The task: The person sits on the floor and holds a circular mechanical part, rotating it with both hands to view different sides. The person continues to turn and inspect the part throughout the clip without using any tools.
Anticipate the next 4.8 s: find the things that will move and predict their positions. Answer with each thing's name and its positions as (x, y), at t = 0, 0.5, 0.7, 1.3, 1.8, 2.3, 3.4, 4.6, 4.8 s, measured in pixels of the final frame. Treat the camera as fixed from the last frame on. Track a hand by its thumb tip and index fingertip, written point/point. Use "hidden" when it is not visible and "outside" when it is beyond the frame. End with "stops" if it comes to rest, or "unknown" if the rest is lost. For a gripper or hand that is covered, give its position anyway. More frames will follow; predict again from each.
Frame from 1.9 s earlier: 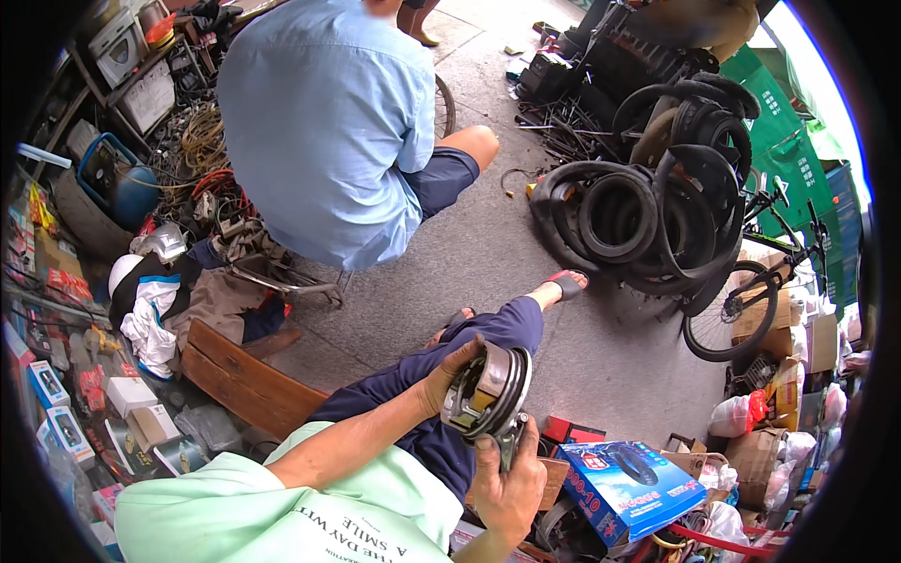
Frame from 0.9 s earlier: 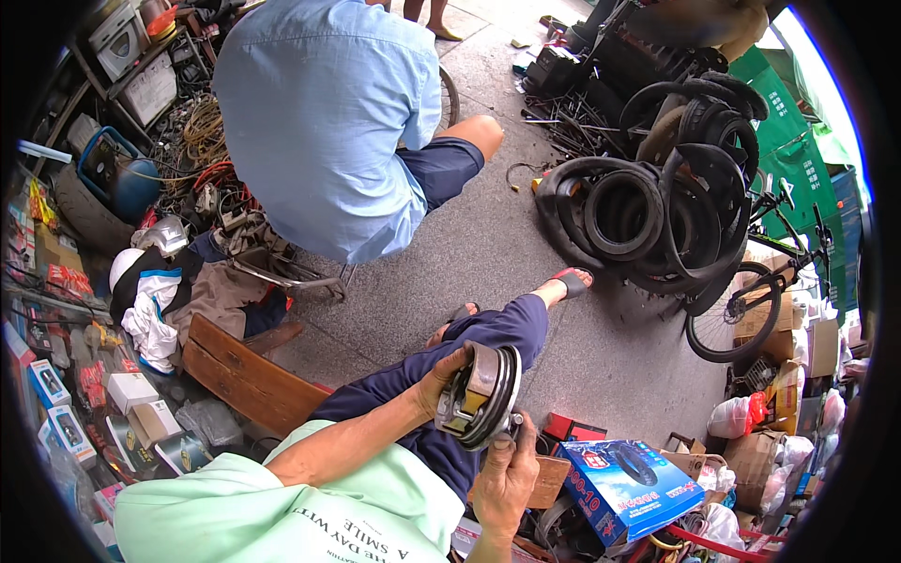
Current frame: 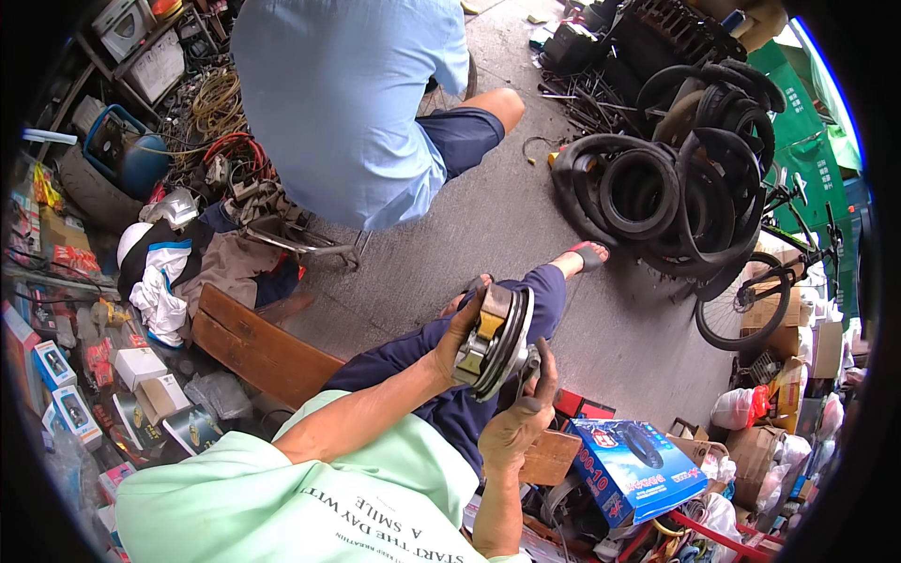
round metal drum brake plate with lever: (503, 343) (499, 337) (495, 335) (497, 335) (498, 335) (511, 346) (518, 381) (518, 359) (514, 353)
pair of silver brake shoes with springs: (481, 335) (478, 330) (472, 327) (474, 327) (476, 329) (490, 339) (497, 373) (502, 352) (496, 347)
left hand: (464, 297)/(511, 295) (468, 291)/(502, 301) (459, 291)/(501, 299) (462, 292)/(502, 301) (471, 294)/(508, 293) (478, 291)/(519, 282) (499, 323)/(530, 337) (496, 303)/(521, 323) (495, 300)/(519, 319)
right hand: (534, 402)/(542, 342) (542, 366)/(535, 330) (531, 349)/(532, 319) (531, 344)/(531, 314) (535, 340)/(527, 316) (549, 371)/(537, 351) (516, 420)/(531, 399) (520, 404)/(563, 365) (519, 396)/(557, 356)

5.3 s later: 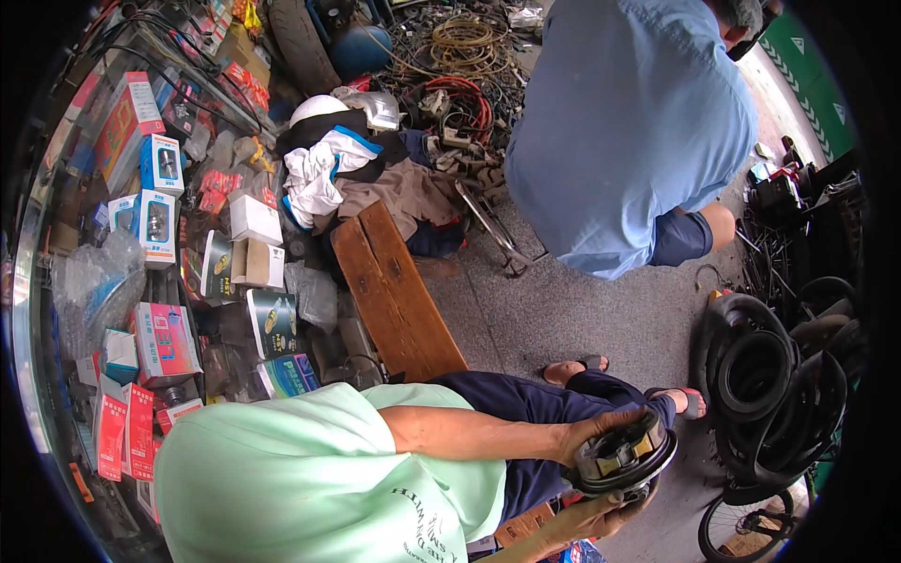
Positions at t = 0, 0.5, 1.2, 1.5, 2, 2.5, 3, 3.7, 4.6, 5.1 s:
round metal drum brake plate with lever: (625, 459) (623, 433) (633, 441) (631, 444) (624, 444) (628, 460) (626, 457) (625, 438) (626, 437) (598, 489)
pair of silver brake shoes with springs: (618, 445) (611, 410) (646, 417) (645, 422) (636, 425) (643, 443) (642, 441) (640, 414) (637, 412) (597, 471)
left hand: (643, 409)/(648, 438) (638, 400)/(643, 424) (634, 426)/(639, 447) (636, 432)/(636, 442) (604, 434)/(625, 444) (616, 439)/(634, 451) (626, 430)/(629, 444) (634, 418)/(625, 422) (621, 425)/(617, 434) (622, 428)/(619, 449)
right hand: (625, 489)/(655, 476) (594, 441)/(655, 446) (604, 455)/(641, 459) (605, 458)/(636, 462) (600, 458)/(631, 466) (603, 482)/(622, 486) (604, 481)/(629, 483) (575, 460)/(650, 466) (622, 467)/(658, 460) (604, 535)/(590, 508)

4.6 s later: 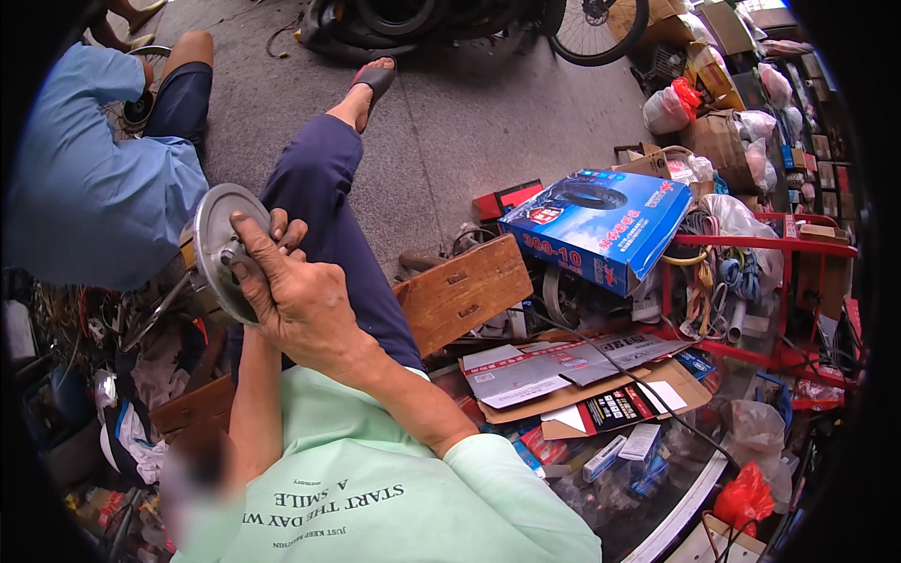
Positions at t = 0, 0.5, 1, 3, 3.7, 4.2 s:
round metal drum brake plate with lever: (232, 252) (331, 263) (343, 260) (449, 263) (353, 213) (382, 194)
pair of silver brake shoes with springs: (190, 253) (296, 271) (310, 266) (432, 258) (316, 203) (369, 183)
left hand: (242, 243)/(271, 234) (258, 233)/(307, 219) (243, 232)/(302, 220) (376, 265)/(411, 247) (263, 230)/(333, 206) (338, 200)/(361, 183)
right hand: (241, 272)/(244, 211) (380, 267)/(359, 272) (418, 249)/(382, 285) (531, 292)/(477, 281) (551, 273)/(558, 283) (558, 272)/(568, 270)

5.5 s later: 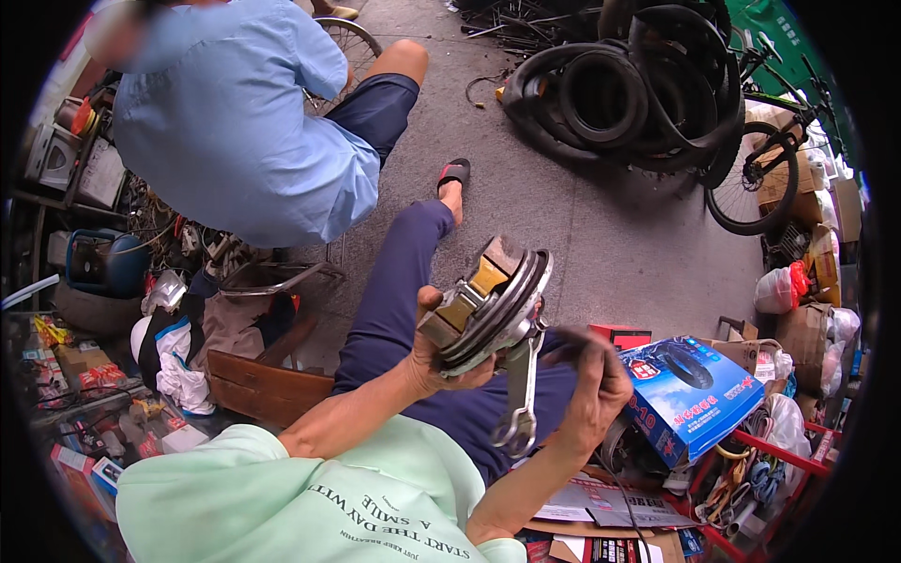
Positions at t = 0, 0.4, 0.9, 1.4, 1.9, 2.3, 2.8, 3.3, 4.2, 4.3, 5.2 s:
round metal drum brake plate with lever: (496, 312) (543, 333) (557, 362) (538, 347) (544, 341) (527, 319) (529, 317) (603, 421) (577, 413) (577, 406) (572, 402)
pair of silver brake shoes with springs: (472, 294) (543, 331) (557, 359) (553, 335) (550, 342) (537, 315) (551, 314) (612, 424) (591, 412) (591, 407) (585, 406)
dark curved spare brake shoe: (569, 342) (566, 405) (565, 439) (552, 425) (572, 406) (587, 357) hidden hidden hidden hidden hidden
left hand: (420, 294)/(512, 300) (499, 331)/(526, 321) (521, 346)/(537, 358) (507, 277)/(538, 320) (501, 298)/(527, 316) (496, 277)/(523, 300) (524, 304)/(531, 323) (604, 406)/(586, 427) (569, 414)/(557, 407) (564, 414)/(553, 405) (578, 393)/(554, 382)
right hand: (598, 341)/(569, 331) (562, 394)/(562, 372) (573, 419)/(554, 409) (577, 391)/(547, 391) (540, 409)/(544, 384) (574, 353)/(577, 344) (532, 328)/(534, 349) (611, 422)/(597, 431) (597, 407)/(582, 414) (593, 403)/(582, 410) (590, 398)/(574, 409)

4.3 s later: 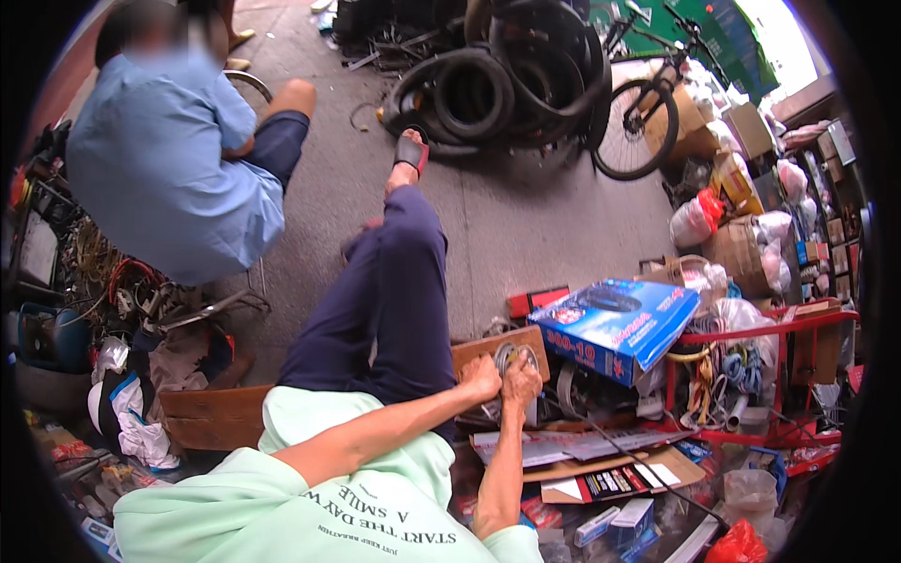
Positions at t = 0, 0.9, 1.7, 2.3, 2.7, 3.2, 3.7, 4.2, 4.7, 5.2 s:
pair of silver brake shoes with springs: (524, 358) (517, 357) (511, 347) (505, 351) (500, 354) (508, 354) (509, 353) (505, 354) (510, 360) (544, 358)
left hand: (499, 370)/(488, 367) (504, 345)/(481, 346) (507, 358)/(475, 342) (490, 344)/(460, 339) (477, 342)/(463, 348) (485, 345)/(470, 345) (485, 345)/(470, 347) (475, 344)/(459, 338) (465, 357)/(460, 350) (478, 361)/(472, 347)
right hand: (523, 351)/(518, 365) (519, 348)/(510, 366) (524, 339)/(511, 357) (526, 331)/(517, 340) (513, 328)/(514, 339) (521, 328)/(520, 337) (525, 325)/(524, 339) (524, 329)/(523, 341) (517, 363)/(524, 350) (542, 359)/(543, 347)

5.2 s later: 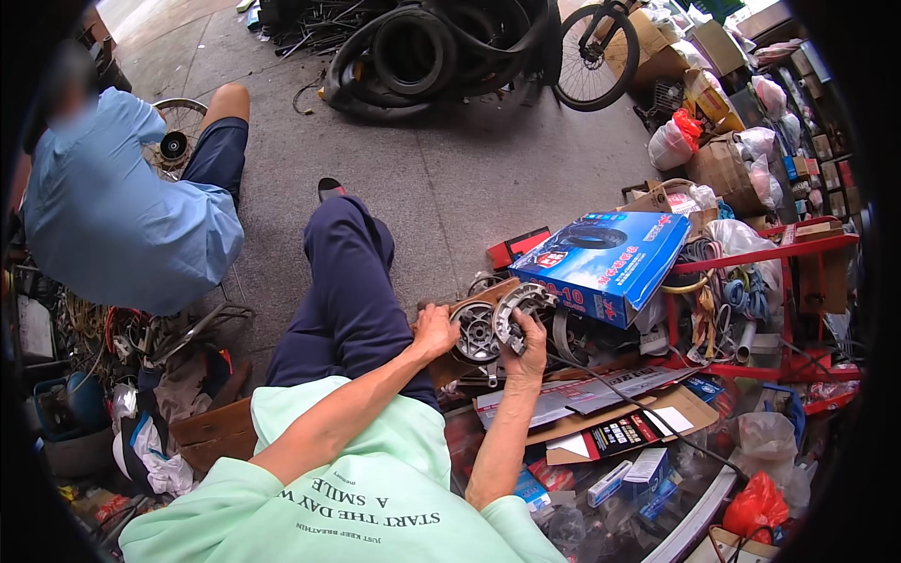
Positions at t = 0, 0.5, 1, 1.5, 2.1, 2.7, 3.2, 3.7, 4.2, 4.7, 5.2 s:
pair of silver brake shoes with springs: (521, 310) (487, 307) (489, 309) (483, 299) (480, 316) (477, 313) (479, 317) (479, 317) (481, 314) (468, 320) (471, 332)
left hand: (457, 323)/(450, 309) (476, 323)/(473, 316) (478, 316)/(475, 308) (477, 318)/(486, 317) (466, 293)/(478, 317) (476, 332)/(483, 312) (459, 306)/(474, 308) (464, 307)/(472, 307) (464, 311)/(471, 301) (470, 308)/(468, 300) (472, 320)/(467, 311)
right hand: (519, 311)/(518, 298) (486, 306)/(486, 302) (493, 305)/(505, 295) (491, 317)/(500, 293) (503, 309)/(502, 303) (488, 300)/(492, 310) (511, 313)/(500, 306) (502, 319)/(497, 302) (504, 318)/(498, 305) (484, 326)/(476, 313) (475, 325)/(481, 325)

